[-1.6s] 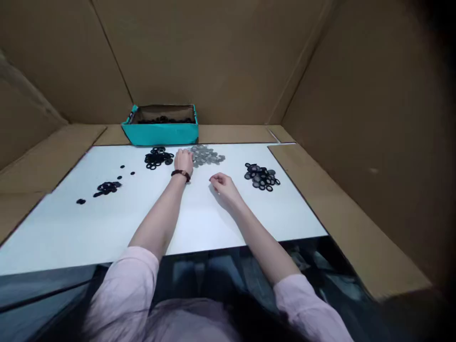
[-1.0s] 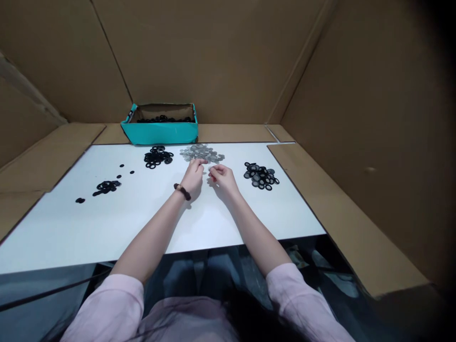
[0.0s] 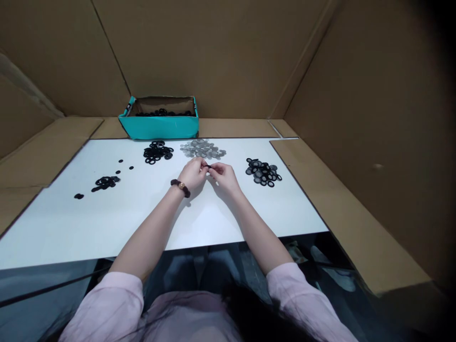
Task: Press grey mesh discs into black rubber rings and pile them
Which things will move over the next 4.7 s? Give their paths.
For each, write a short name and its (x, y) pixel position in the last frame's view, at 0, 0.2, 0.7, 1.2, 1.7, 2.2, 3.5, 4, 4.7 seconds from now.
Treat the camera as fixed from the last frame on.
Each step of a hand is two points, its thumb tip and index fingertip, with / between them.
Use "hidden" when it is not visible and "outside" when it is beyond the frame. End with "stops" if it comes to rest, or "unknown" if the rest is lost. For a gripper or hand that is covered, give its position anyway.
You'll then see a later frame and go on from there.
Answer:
black rubber ring: (208, 166) (208, 166) (210, 164) (211, 165) (211, 171) (210, 174) (211, 169) (209, 181) (212, 169)
left hand: (205, 168)/(207, 169) (207, 168)/(209, 170) (207, 165)/(208, 169) (209, 167)/(208, 171) (207, 172)/(210, 173) (206, 176)/(206, 179) (212, 169)/(209, 171) (207, 179)/(205, 183) (210, 170)/(210, 174)

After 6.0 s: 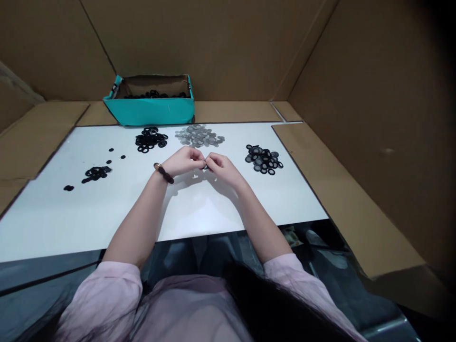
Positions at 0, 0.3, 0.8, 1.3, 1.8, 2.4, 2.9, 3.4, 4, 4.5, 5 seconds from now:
black rubber ring: (205, 165) (209, 155) (207, 165) (209, 152) (205, 154) (209, 158) (206, 158) (205, 155) (209, 157) (211, 165) (275, 164)
grey mesh disc: (205, 165) (208, 155) (207, 165) (209, 153) (205, 155) (209, 158) (206, 158) (205, 155) (209, 157) (211, 165) (275, 164)
left hand: (204, 164)/(203, 168) (206, 156)/(206, 159) (205, 164)/(203, 168) (209, 155)/(205, 158) (205, 156)/(204, 159) (210, 163)/(208, 167) (204, 161)/(202, 165) (205, 158)/(202, 162) (208, 162)/(207, 164) (213, 166)/(210, 170) (159, 146)/(162, 140)
right hand: (206, 157)/(211, 167) (208, 150)/(212, 159) (208, 160)/(210, 166) (209, 152)/(212, 150) (209, 159)/(203, 151) (211, 161)/(207, 158) (209, 163)/(204, 156) (206, 159)/(206, 152) (210, 161)/(204, 156) (215, 161)/(209, 164) (276, 167)/(276, 167)

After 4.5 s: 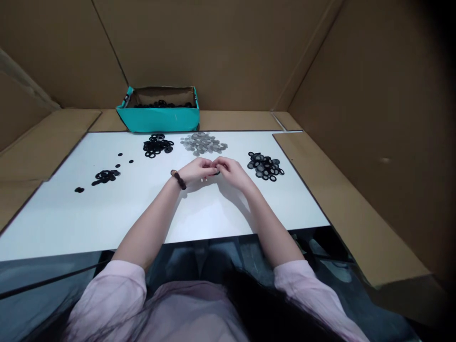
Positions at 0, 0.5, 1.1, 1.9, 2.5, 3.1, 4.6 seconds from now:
black rubber ring: (216, 171) (277, 172) hidden hidden hidden hidden hidden
grey mesh disc: (216, 171) (277, 172) hidden hidden hidden hidden hidden
left hand: (217, 171)/(215, 175) (166, 152)/(169, 146) (209, 160)/(209, 155) (156, 152)/(154, 150) (201, 148)/(202, 147) (195, 149)/(196, 144) (203, 158)/(203, 156)
right hand: (220, 166)/(214, 169) (278, 174)/(278, 174) (206, 157)/(210, 159) (206, 159)/(209, 160) (210, 155)/(212, 158) (211, 155)/(213, 157) (206, 158)/(207, 161)

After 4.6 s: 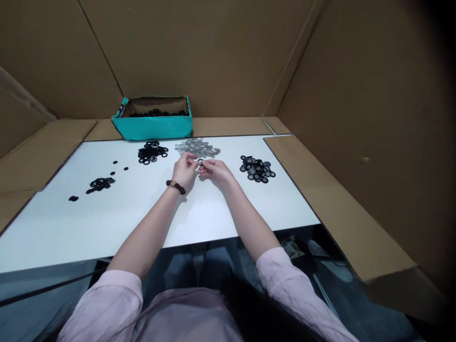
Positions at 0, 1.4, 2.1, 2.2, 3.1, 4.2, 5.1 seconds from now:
grey mesh disc: (195, 161) (198, 170) (198, 170) (198, 170) (198, 168) (198, 170) (200, 165)
left hand: (197, 163)/(197, 161) (197, 170)/(197, 174) (196, 169)/(196, 173) (196, 168)/(196, 171) (197, 169)/(195, 174) (197, 172)/(196, 174) (199, 166)/(195, 169)

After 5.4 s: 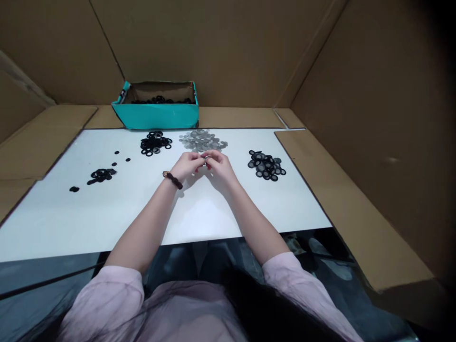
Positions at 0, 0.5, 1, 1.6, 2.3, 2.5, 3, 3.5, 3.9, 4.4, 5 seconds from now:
black rubber ring: (204, 160) (205, 162) (206, 166) (206, 167) (257, 163) (272, 172) hidden hidden hidden hidden hidden
grey mesh disc: (204, 160) (205, 162) (206, 166) (206, 167) (257, 163) (272, 172) hidden hidden hidden hidden hidden
black rubber ring: hidden hidden hidden hidden hidden (144, 144) (206, 156) (211, 158) (211, 157) (209, 159) (207, 162)
grey mesh disc: hidden hidden hidden hidden hidden hidden hidden hidden hidden (197, 141) (205, 161)
left hand: (204, 163)/(202, 166) (206, 165)/(202, 169) (206, 167)/(202, 170) (205, 170)/(205, 173) (159, 147)/(161, 147) (156, 151)/(155, 149) (202, 153)/(199, 153) (198, 143)/(201, 141) (195, 143)/(198, 144) (195, 143)/(199, 143) (206, 165)/(207, 164)
right hand: (205, 162)/(203, 156) (205, 164)/(201, 161) (205, 163)/(202, 162) (205, 166)/(202, 165) (257, 162)/(256, 160) (272, 174)/(270, 171) (208, 155)/(209, 159) (207, 155)/(211, 160) (209, 155)/(212, 159) (205, 156)/(210, 160) (204, 166)/(208, 167)

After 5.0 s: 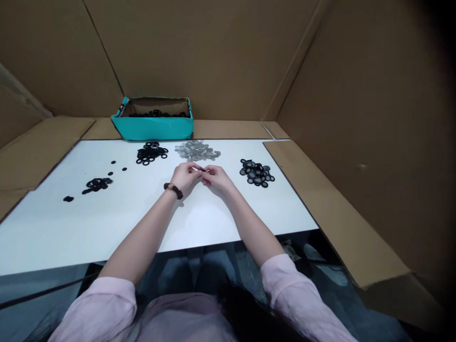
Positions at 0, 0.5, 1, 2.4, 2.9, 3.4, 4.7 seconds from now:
black rubber ring: (202, 170) (204, 172) (202, 176) (204, 181) (204, 173) (203, 176) (204, 167)
grey mesh disc: (199, 169) (203, 173) (202, 176) (204, 181) (204, 173) (203, 176) (204, 167)
left hand: (201, 173)/(202, 172) (202, 173)/(202, 178) (199, 172)/(201, 177) (203, 181)/(200, 184) (202, 173)/(200, 175) (202, 176)/(200, 179) (203, 168)/(200, 171)
right hand: (199, 174)/(203, 175) (206, 173)/(207, 175) (200, 175)/(205, 179) (202, 176)/(208, 183) (204, 167)/(210, 177) (203, 171)/(210, 178) (205, 167)/(205, 164)

